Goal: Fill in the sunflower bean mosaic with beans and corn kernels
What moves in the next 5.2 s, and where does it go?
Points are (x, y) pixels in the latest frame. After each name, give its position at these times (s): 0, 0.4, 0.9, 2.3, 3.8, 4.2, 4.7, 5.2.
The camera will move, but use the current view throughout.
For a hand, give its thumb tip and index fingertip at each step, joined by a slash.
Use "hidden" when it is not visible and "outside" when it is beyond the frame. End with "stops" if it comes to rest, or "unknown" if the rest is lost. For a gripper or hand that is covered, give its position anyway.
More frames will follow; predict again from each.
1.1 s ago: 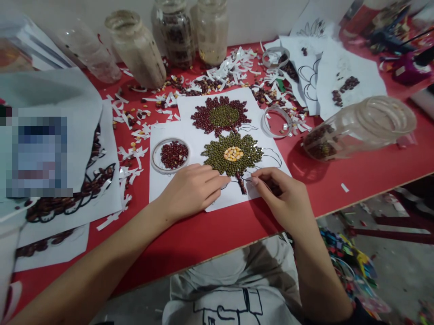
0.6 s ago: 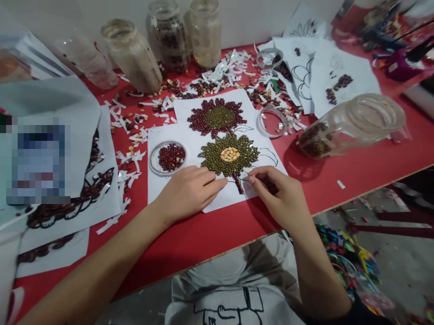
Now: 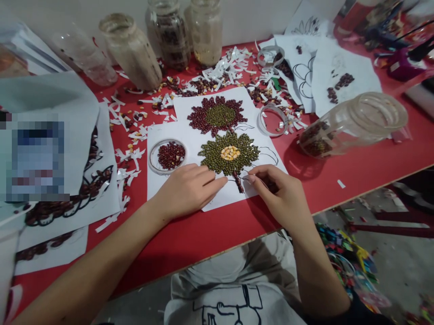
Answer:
left hand: (219, 184)/(222, 183) (222, 181)/(216, 185) (218, 176)/(216, 183) (220, 173)/(214, 183) (217, 174)/(216, 175) (218, 170)/(210, 175) (219, 175)/(218, 178) (203, 158)/(198, 162)

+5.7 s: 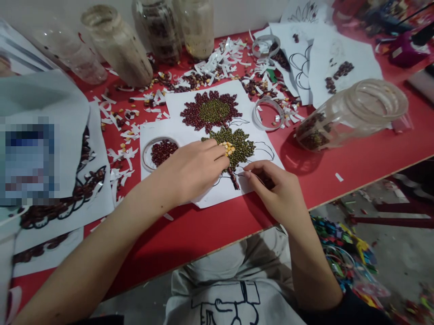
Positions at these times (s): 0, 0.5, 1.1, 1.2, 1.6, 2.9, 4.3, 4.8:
small white strip of double-sided tape: (241, 173) (241, 174) (241, 173) (241, 173) (241, 173) (224, 174) (217, 173) (217, 173)
left hand: (219, 170)/(218, 173) (223, 171)/(222, 174) (221, 169)/(217, 172) (220, 170)/(216, 172) (220, 169)/(217, 173) (214, 177)/(220, 174) (209, 174)/(211, 174) (209, 174)/(212, 173)
right hand: (248, 175)/(244, 174) (248, 174)/(243, 174) (247, 175)/(243, 175) (247, 175)/(244, 175) (248, 175)/(245, 175) (241, 188)/(233, 188) (233, 191)/(226, 191) (233, 191)/(228, 192)

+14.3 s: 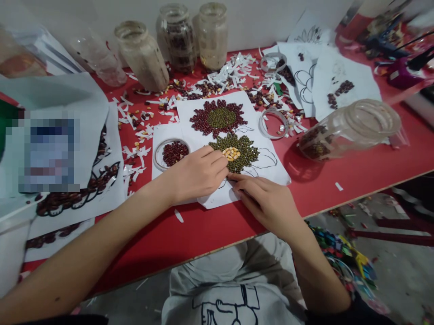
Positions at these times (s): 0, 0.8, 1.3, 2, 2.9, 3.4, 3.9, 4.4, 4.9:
left hand: (222, 171)/(215, 176) (222, 176)/(219, 178) (222, 174)/(218, 176) (183, 134)/(184, 132) (219, 179)/(226, 176) (219, 180)/(225, 176) (217, 179)/(223, 176) (211, 176)/(218, 173) (211, 176)/(219, 173)

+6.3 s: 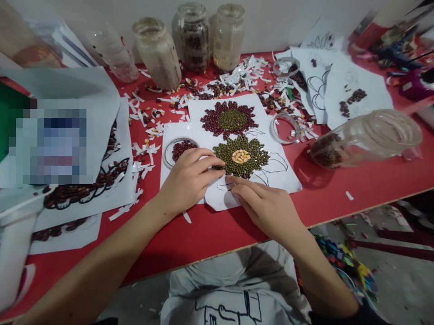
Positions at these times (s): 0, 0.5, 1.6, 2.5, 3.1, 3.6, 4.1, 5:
small white strip of double-sided tape: hidden hidden hidden (236, 180) (241, 184) (252, 232) (249, 234) hidden
left hand: (217, 174)/(225, 174) (221, 177)/(228, 175) (225, 180)/(234, 177) (228, 184)/(231, 186) (232, 190)/(236, 186) (252, 235)/(254, 236) (251, 240)/(249, 241) (242, 219)/(240, 231)
right hand: (243, 192)/(233, 193) (243, 193)/(234, 193) (249, 190)/(241, 189) (248, 193)/(238, 190) (254, 194)/(243, 193) (249, 234)/(242, 200) (246, 242)/(230, 199) (242, 237)/(232, 197)

